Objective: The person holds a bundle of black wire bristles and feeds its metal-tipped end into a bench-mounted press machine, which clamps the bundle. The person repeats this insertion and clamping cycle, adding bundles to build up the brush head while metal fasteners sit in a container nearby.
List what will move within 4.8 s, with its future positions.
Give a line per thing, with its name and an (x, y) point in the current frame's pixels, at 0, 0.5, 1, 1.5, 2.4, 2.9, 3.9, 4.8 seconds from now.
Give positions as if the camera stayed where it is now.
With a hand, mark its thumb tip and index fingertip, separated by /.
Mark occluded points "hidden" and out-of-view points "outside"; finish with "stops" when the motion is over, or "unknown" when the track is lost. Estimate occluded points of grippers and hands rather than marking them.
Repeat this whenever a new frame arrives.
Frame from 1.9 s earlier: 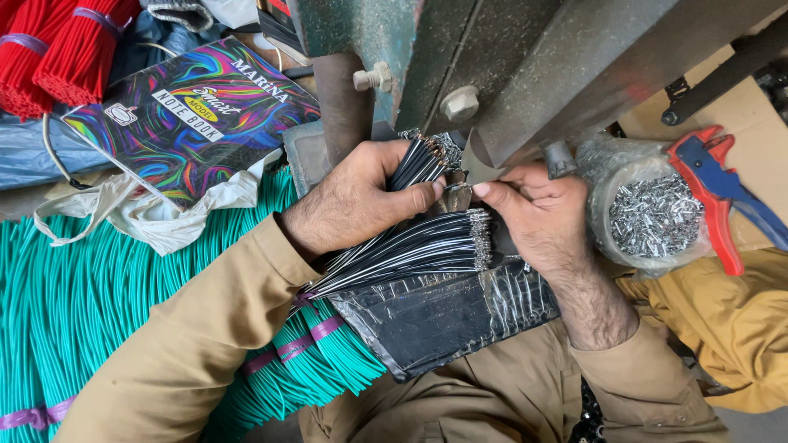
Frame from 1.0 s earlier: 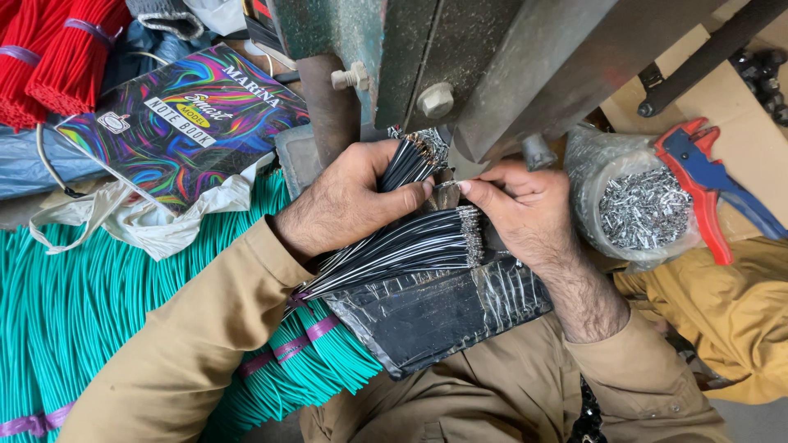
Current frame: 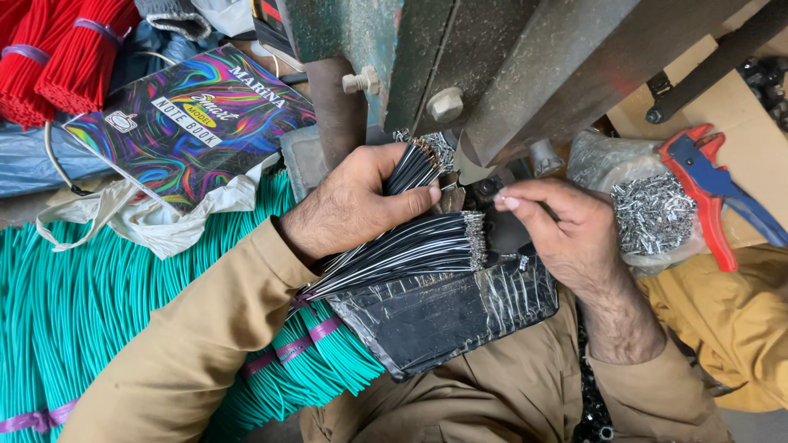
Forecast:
left hand: (437, 197)/(432, 191) (434, 194)/(430, 191) (439, 211)/(432, 200) (439, 199)/(436, 194) (433, 197)/(432, 192) (437, 212)/(437, 197) (432, 194)/(433, 188) (435, 198)/(428, 195)
right hand: (514, 201)/(506, 193) (473, 189)/(470, 184) (499, 224)/(494, 214) (513, 218)/(501, 208) (476, 188)/(475, 186) (523, 238)/(509, 226) (486, 190)/(488, 188) (518, 239)/(511, 224)

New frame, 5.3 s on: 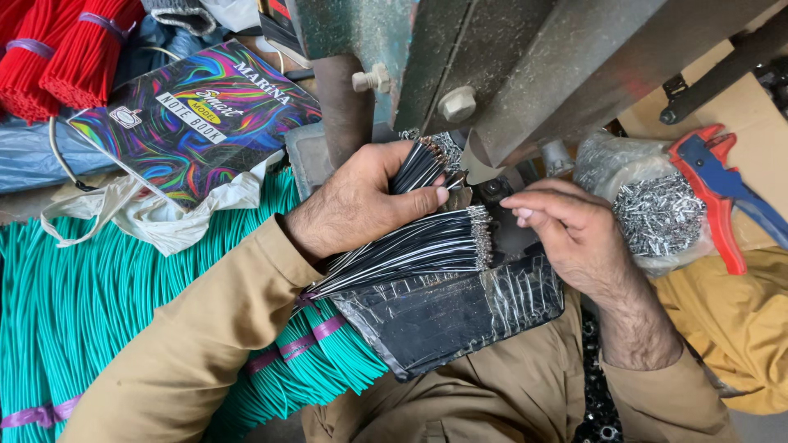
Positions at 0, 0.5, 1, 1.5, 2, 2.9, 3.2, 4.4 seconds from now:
left hand: (444, 198)/(440, 190) (440, 192)/(439, 184) (431, 196)/(432, 190) (438, 214)/(436, 200) (442, 201)/(440, 193) (441, 197)/(437, 196) (444, 202)/(443, 195) (434, 197)/(437, 188)
right hand: (525, 209)/(509, 199) (485, 186)/(486, 185) (477, 190)/(478, 186) (593, 197)/(590, 182) (646, 203)/(643, 192) (549, 229)/(543, 217) (541, 233)/(533, 220) (480, 187)/(476, 180)

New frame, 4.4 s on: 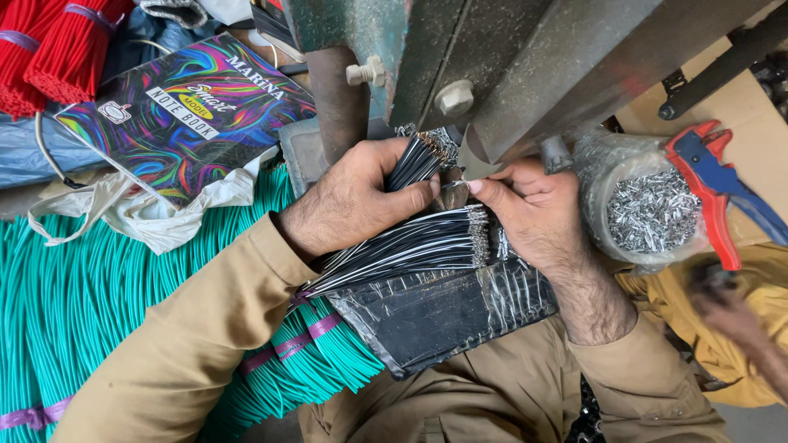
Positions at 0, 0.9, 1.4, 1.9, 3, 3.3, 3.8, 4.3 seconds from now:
right hand: (477, 183)/(473, 176) (530, 208)/(520, 196) (510, 187)/(505, 180) (476, 184)/(472, 173) (523, 227)/(523, 217) (527, 189)/(521, 181) (480, 184)/(475, 175) (474, 187)/(472, 179)

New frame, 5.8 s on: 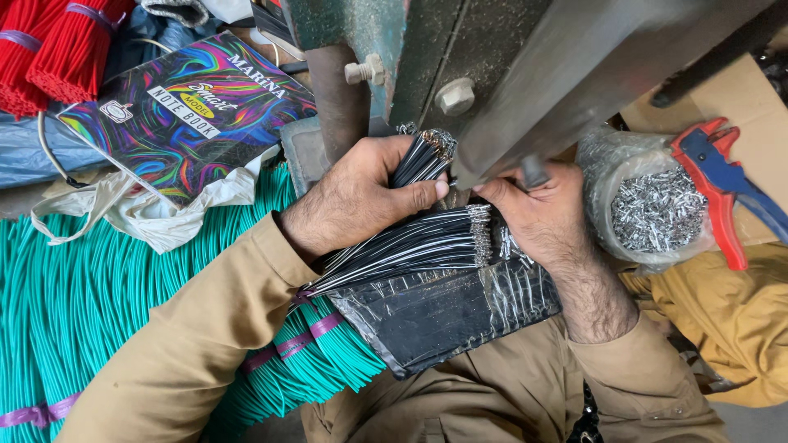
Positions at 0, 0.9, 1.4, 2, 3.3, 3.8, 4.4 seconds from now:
left hand: (447, 190)/(445, 180) (441, 191)/(433, 189) (444, 195)/(444, 182) (436, 194)/(432, 189) (446, 197)/(449, 180) (439, 189)/(438, 185) (437, 190)/(435, 184)
right hand: (480, 184)/(481, 180) (510, 235)/(510, 219) (526, 197)/(522, 186) (479, 184)/(476, 175) (525, 195)/(519, 183) (480, 184)/(477, 170) (478, 185)/(475, 173)

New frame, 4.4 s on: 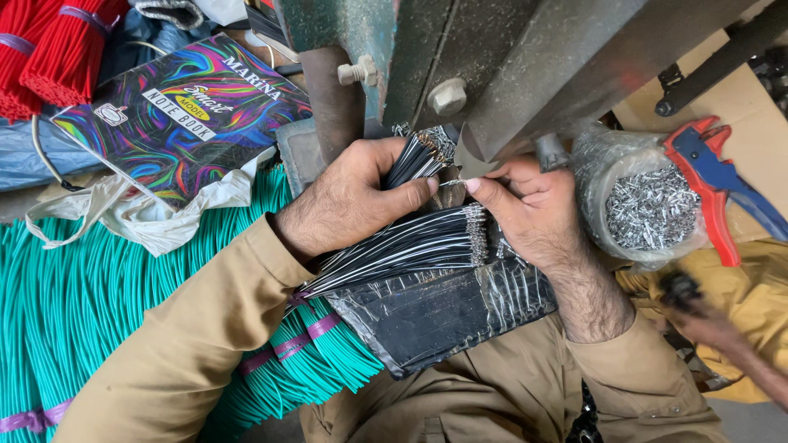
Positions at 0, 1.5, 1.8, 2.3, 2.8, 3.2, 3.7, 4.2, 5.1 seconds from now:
right hand: (474, 185)/(471, 173) (476, 184)/(478, 181) (491, 209)/(487, 196) (515, 240)/(516, 223) (515, 182)/(510, 176) (482, 179)/(479, 172) (479, 179)/(475, 171) (475, 183)/(474, 171) (496, 177)/(501, 173)

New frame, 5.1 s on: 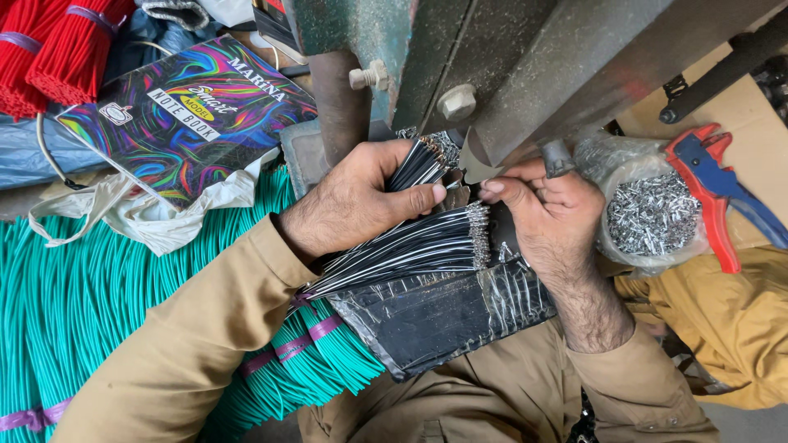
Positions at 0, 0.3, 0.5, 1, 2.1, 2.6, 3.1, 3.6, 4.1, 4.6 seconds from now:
right hand: (497, 180)/(502, 177) (492, 185)/(491, 183) (483, 185)/(479, 178) (474, 187)/(476, 184) (499, 190)/(493, 182) (479, 187)/(479, 181) (498, 224)/(497, 212) (508, 247)/(511, 232) (489, 189)/(490, 184) (475, 186)/(480, 186)

